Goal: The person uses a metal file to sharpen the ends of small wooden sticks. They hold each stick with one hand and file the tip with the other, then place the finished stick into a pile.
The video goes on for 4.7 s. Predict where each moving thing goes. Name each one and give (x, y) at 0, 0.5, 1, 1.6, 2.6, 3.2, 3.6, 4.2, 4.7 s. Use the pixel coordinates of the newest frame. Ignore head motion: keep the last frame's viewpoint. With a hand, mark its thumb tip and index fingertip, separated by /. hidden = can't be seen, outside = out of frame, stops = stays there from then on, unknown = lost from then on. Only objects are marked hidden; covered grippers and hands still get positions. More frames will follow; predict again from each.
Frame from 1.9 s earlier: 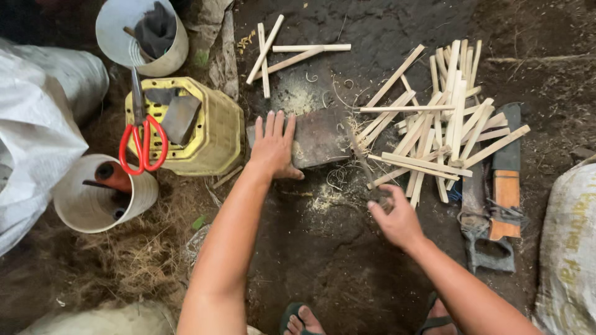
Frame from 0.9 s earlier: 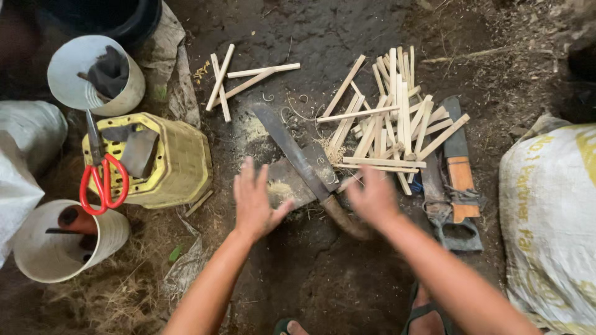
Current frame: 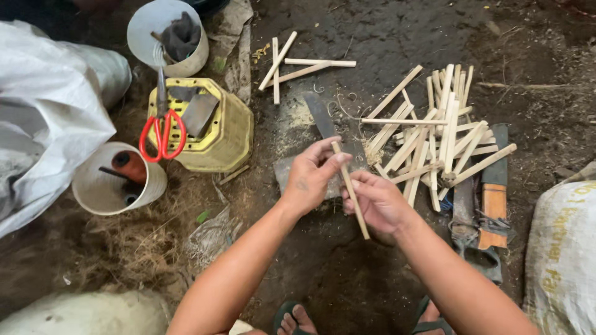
machete with wooden handle: (326, 126) (342, 159) (363, 157) (333, 176) (328, 179) (329, 186) (348, 174) (350, 174) (315, 160)
small wooden stick: (351, 190) (319, 157) (329, 164) (339, 168) (342, 167) (343, 170) (339, 175) (345, 173) (349, 170)
left hand: (342, 156)/(341, 140) (319, 152)/(310, 142) (321, 167)/(319, 159) (318, 180)/(313, 181) (315, 179)/(311, 180) (313, 184)/(311, 182) (317, 185)/(315, 185) (321, 186)/(322, 180) (308, 191)/(321, 179)
right hand: (354, 181)/(346, 182) (360, 212)/(373, 197) (349, 219)/(349, 207) (346, 200)/(344, 213) (347, 215)/(346, 226) (347, 219)/(348, 231) (356, 203)/(358, 218) (359, 208)/(360, 224) (348, 214)/(351, 220)

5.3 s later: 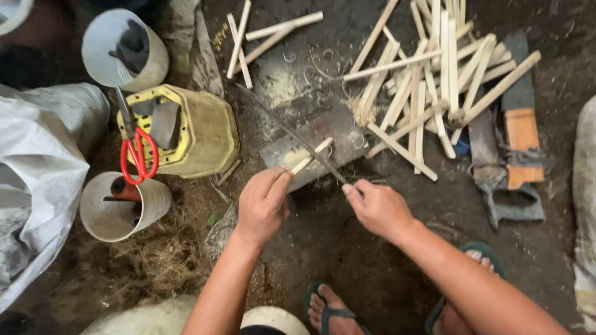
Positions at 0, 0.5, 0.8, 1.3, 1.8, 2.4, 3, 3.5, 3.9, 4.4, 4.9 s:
machete with wooden handle: (307, 149) (325, 155) (327, 136) (329, 165) (326, 138) (309, 162) (319, 156) (305, 154) (340, 159) (330, 139) (321, 145)
left hand: (281, 183)/(287, 169) (283, 178)/(290, 166) (284, 180)/(292, 169) (278, 184)/(286, 171) (288, 176)/(280, 166) (294, 173)/(284, 164) (293, 173)/(286, 164) (292, 172)/(285, 164) (290, 176)/(286, 166) (294, 174)/(287, 168) (283, 188)/(288, 170)
right hand: (342, 187)/(353, 194) (347, 185)/(356, 196) (353, 175)/(360, 187) (348, 184)/(357, 195) (356, 180)/(367, 193) (334, 188)/(342, 202) (343, 184)/(355, 197) (349, 189)/(359, 206) (352, 180)/(361, 194) (355, 175)/(365, 191) (349, 175)/(360, 191)

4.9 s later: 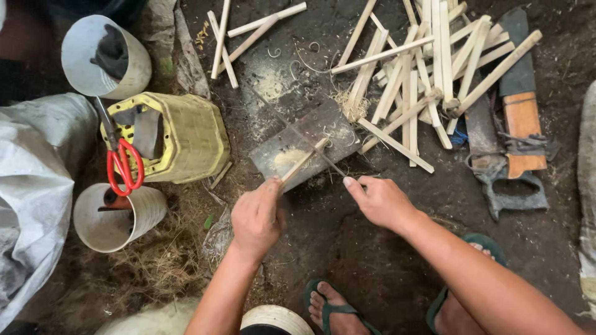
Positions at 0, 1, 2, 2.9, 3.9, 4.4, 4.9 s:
machete with wooden handle: (312, 147) (322, 160) (315, 153) (264, 162) (318, 149) (312, 135) (266, 165)
small wooden stick: (304, 161) (295, 166) (295, 161) (295, 153) (293, 161) stops
left hand: (273, 195)/(276, 177) (278, 186)/(271, 176) (281, 185)/(275, 181) (272, 181)/(265, 177) (278, 178)/(272, 181) (271, 174)/(266, 178) (260, 180)/(272, 177)
right hand: (341, 177)/(354, 191) (344, 186)/(352, 200) (339, 182)/(349, 196) (320, 208)/(330, 210) (345, 182)/(357, 198) (348, 176)/(363, 190) (326, 205)/(338, 211)

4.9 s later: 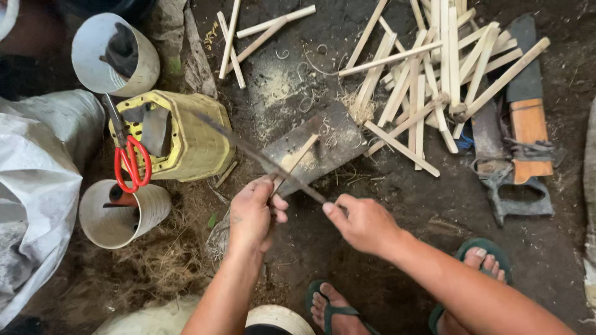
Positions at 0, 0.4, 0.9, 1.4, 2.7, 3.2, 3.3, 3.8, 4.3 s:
machete with wooden handle: (272, 165) (265, 171) (344, 143) (313, 129) (353, 163) (308, 141) (306, 143) (295, 149) (299, 167)
small wooden stick: (296, 160) (295, 159) (276, 153) (343, 170) (291, 162) (304, 158) stops
left hand: (265, 179)/(277, 177) (260, 181)/(274, 180) (226, 185)/(245, 177) (305, 203)/(318, 206) (271, 178)/(265, 168) (283, 179)/(275, 171) (283, 177)/(273, 170) (279, 179)/(271, 172) (289, 184)/(281, 175)
right hand: (331, 206)/(342, 212) (332, 208)/(343, 217) (364, 174)/(382, 182) (358, 153)/(341, 148) (352, 181)/(354, 193) (334, 183)/(347, 203) (335, 185)/(346, 199) (339, 190)/(345, 198) (333, 198)/(342, 205)

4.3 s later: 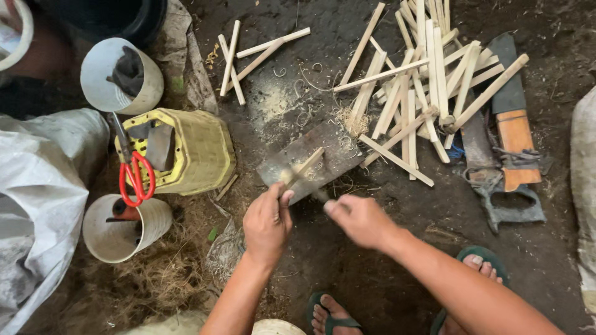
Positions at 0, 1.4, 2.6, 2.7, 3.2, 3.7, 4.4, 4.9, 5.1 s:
machete with wooden handle: (300, 177) (318, 182) (328, 171) (319, 153) (323, 170) (317, 154) (295, 178) (317, 166) (297, 193)
small wooden stick: (304, 167) (306, 163) (299, 167) (299, 171) (298, 168) (290, 173) (303, 177) stops
left hand: (289, 193)/(282, 184) (288, 188)/(280, 182) (276, 189)/(270, 194) (280, 190)/(274, 199) (277, 187)/(271, 195) (267, 183)/(261, 179) (284, 195)/(279, 189) (281, 195)/(275, 189) (278, 197)/(276, 191)
right hand: (333, 206)/(342, 213) (334, 197)/(344, 214) (340, 191)/(350, 206) (345, 187)/(359, 207) (341, 192)/(354, 216) (350, 189)/(366, 210) (326, 209)/(334, 230) (342, 199)/(354, 222) (332, 215)/(344, 235)

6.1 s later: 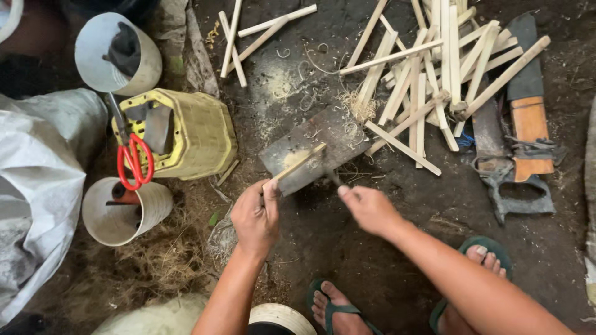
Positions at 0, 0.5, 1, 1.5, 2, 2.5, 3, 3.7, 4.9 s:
machete with wooden handle: (326, 169) (320, 151) (318, 148) (314, 149) (313, 172) (322, 153) (329, 145) (327, 159) (351, 151)
small wooden stick: (299, 163) (296, 163) (297, 167) (297, 168) (298, 165) (272, 147) (260, 76) (220, 56) (220, 56)
small wooden stick: (403, 148) (403, 148) (403, 148) (403, 148) (403, 148) (403, 148) (403, 148) (360, 127) (176, 91)
left hand: (273, 183)/(271, 181) (275, 183)/(272, 182) (280, 186)/(276, 184) (280, 189)/(278, 187) (279, 185)/(275, 182) (242, 176)/(242, 175) (229, 118)/(234, 113) (264, 158)/(264, 146) (174, 88)/(169, 80)
right hand: (338, 191)/(350, 205) (344, 185)/(355, 204) (343, 185)/(356, 207) (345, 189)/(359, 205) (335, 196)/(344, 210) (350, 187)/(364, 199) (348, 194)/(369, 183) (362, 151)/(366, 145) (359, 194)/(364, 204)

